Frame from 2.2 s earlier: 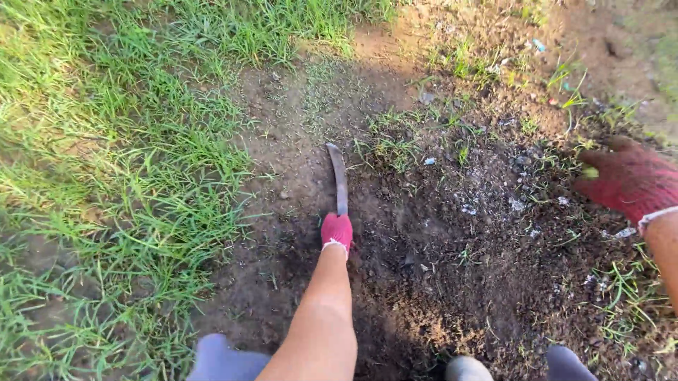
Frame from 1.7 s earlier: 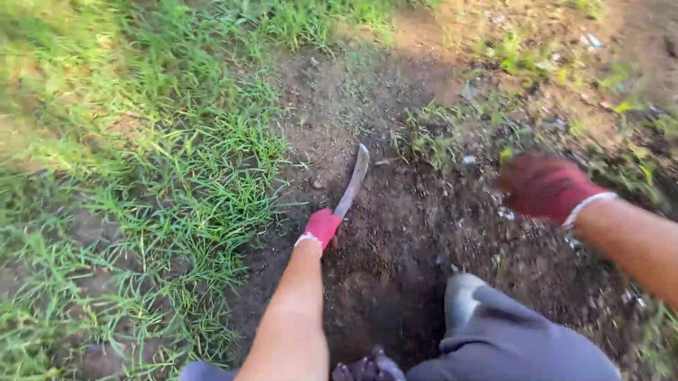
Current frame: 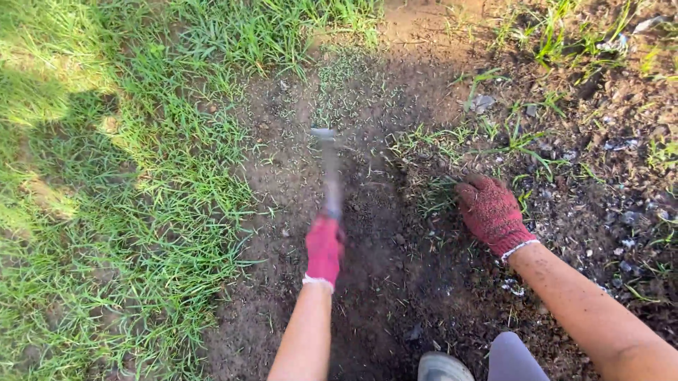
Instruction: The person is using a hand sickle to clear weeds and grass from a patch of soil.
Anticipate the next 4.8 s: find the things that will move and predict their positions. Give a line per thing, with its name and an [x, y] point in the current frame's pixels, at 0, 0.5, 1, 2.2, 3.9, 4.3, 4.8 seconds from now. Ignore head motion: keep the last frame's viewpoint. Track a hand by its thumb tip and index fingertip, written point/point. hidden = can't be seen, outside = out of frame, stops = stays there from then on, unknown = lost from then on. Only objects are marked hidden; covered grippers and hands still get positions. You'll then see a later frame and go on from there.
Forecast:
curved metal hand sickle: [332, 180] [411, 194] [404, 168] [462, 193] [521, 162] [458, 122] [524, 178]
clump of weeds and grass: [434, 161] [434, 168] [468, 165] [580, 187] stops
left hand: [341, 216]/[347, 226] [379, 226]/[380, 219] [382, 205]/[388, 204] [434, 213]/[438, 215] [486, 177]/[480, 175] [448, 175]/[443, 183] [483, 204]/[484, 198]
right hand: [463, 197]/[460, 188] [477, 185]/[479, 178] [498, 173]/[504, 165] [578, 201]/[586, 193] [587, 202]/[597, 196] [586, 195]/[595, 189] [579, 199]/[590, 189]

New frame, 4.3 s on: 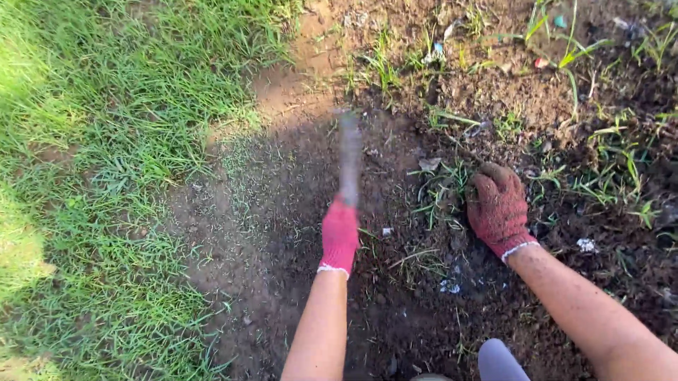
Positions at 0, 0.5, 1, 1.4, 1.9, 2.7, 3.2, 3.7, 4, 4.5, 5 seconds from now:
curved metal hand sickle: [349, 164] [421, 189] [352, 215] [324, 251] [296, 258] [332, 244] [401, 246] [357, 239] [352, 244] [423, 301] [402, 255]
clump of weeds and grass: [443, 192] [443, 192] [443, 192] [403, 211] [422, 247] [441, 245] [451, 254] [497, 220] [481, 209] [494, 210] [484, 198]
left hand: [362, 211]/[361, 219] [398, 226]/[400, 217] [351, 277]/[349, 270] [322, 298]/[316, 283] [308, 303]/[316, 300] [329, 283]/[345, 276] [374, 295]/[377, 282] [362, 303]/[362, 285] [348, 302]/[353, 290] [403, 327]/[407, 327] [376, 313]/[376, 292]
right hand: [471, 185]/[472, 179] [470, 189]/[471, 179] [431, 157]/[443, 141] [404, 263]/[397, 226] [457, 267]/[454, 252] [461, 270]/[467, 244] [463, 289]/[459, 251] [497, 232]/[510, 207] [487, 206]/[500, 187] [506, 206]/[521, 182] [483, 191]/[490, 173]

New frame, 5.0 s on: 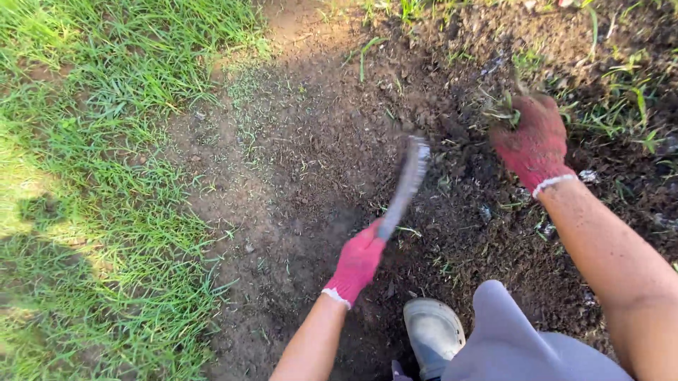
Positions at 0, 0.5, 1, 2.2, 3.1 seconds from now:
curved metal hand sickle: [407, 188] [328, 206] [325, 208] [508, 61] [443, 194]
left hand: [378, 241]/[378, 224] [330, 256]/[322, 241] [320, 255]/[316, 237] [487, 92]/[482, 130] [414, 232]/[414, 225]
right hand: [495, 123]/[503, 105] [382, 235]/[377, 206] [482, 177]/[495, 164] [567, 154]/[600, 120] [565, 150]/[601, 118]

